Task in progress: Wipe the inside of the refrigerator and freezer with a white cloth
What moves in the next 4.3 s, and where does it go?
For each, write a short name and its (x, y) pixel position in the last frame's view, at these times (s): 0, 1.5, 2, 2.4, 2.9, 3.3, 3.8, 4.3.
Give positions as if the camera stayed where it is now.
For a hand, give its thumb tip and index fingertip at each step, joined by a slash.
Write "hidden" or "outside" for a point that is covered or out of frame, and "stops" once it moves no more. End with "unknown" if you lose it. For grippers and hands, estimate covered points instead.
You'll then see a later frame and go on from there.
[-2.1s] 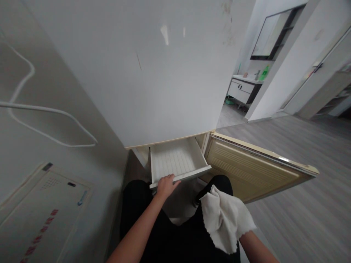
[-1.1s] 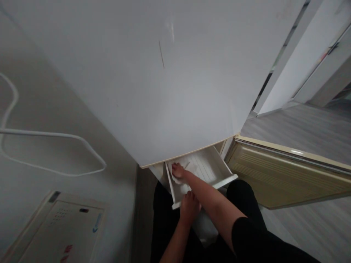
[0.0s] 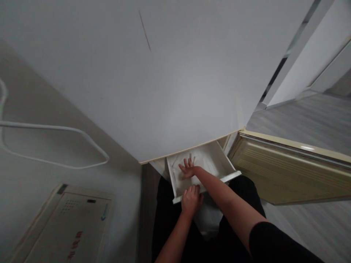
white cloth: (188, 168) (181, 180) (182, 174) (183, 169) (183, 164) (205, 165) (195, 163) (191, 163)
left hand: (199, 193)/(198, 188) (186, 199)/(182, 186) (186, 199)/(182, 187) (185, 199)/(183, 189) (185, 200)/(183, 190) (186, 200)/(183, 191) stops
right hand: (182, 183)/(181, 165) (181, 190)/(184, 187) unknown

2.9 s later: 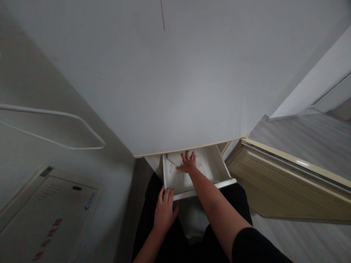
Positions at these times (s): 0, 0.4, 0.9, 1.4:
white cloth: (178, 164) (200, 168) (191, 164) (187, 164)
right hand: (176, 167)/(183, 154) (197, 171)/(205, 155) (182, 189)/(193, 162) (176, 185)/(187, 161)

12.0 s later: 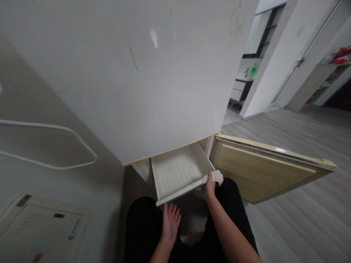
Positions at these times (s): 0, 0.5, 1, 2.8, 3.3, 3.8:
white cloth: hidden (206, 184) (213, 183) (205, 186) stops
white plastic freezer drawer: (181, 172) (182, 171) (183, 170) (176, 155) stops
white plastic freezer drawer: hidden hidden hidden (177, 165) (182, 176) (183, 181)
left hand: (165, 206)/(173, 202) (179, 194)/(183, 192) (173, 186)/(181, 183) (172, 162)/(173, 163) (180, 186)/(183, 186) (188, 196)/(191, 197)

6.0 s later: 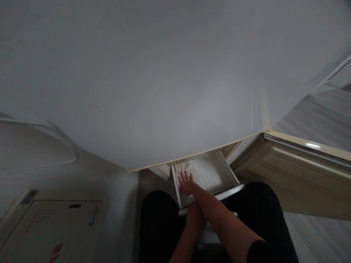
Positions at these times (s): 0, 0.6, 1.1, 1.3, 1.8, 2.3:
white cloth: (188, 176) (208, 174) (188, 181) (189, 176) (207, 173) (184, 176)
left hand: (206, 213)/(203, 201) (206, 216)/(201, 199) (200, 216)/(194, 197) (203, 214)/(199, 198) (193, 214)/(185, 196) (198, 219)/(189, 201)
right hand: (180, 188)/(178, 177) (211, 187)/(206, 166) (184, 185)/(181, 176) (184, 192)/(181, 173) (205, 185)/(208, 163) (182, 190)/(178, 175)

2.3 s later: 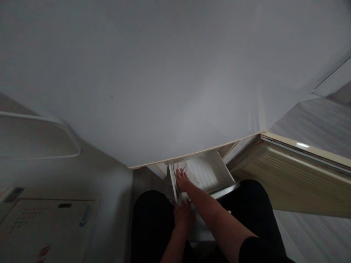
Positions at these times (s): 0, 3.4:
white cloth: (180, 175) (180, 203)
left hand: (195, 217)/(186, 200) (197, 214)/(197, 211)
right hand: (179, 189)/(175, 174) (186, 231)/(178, 218)

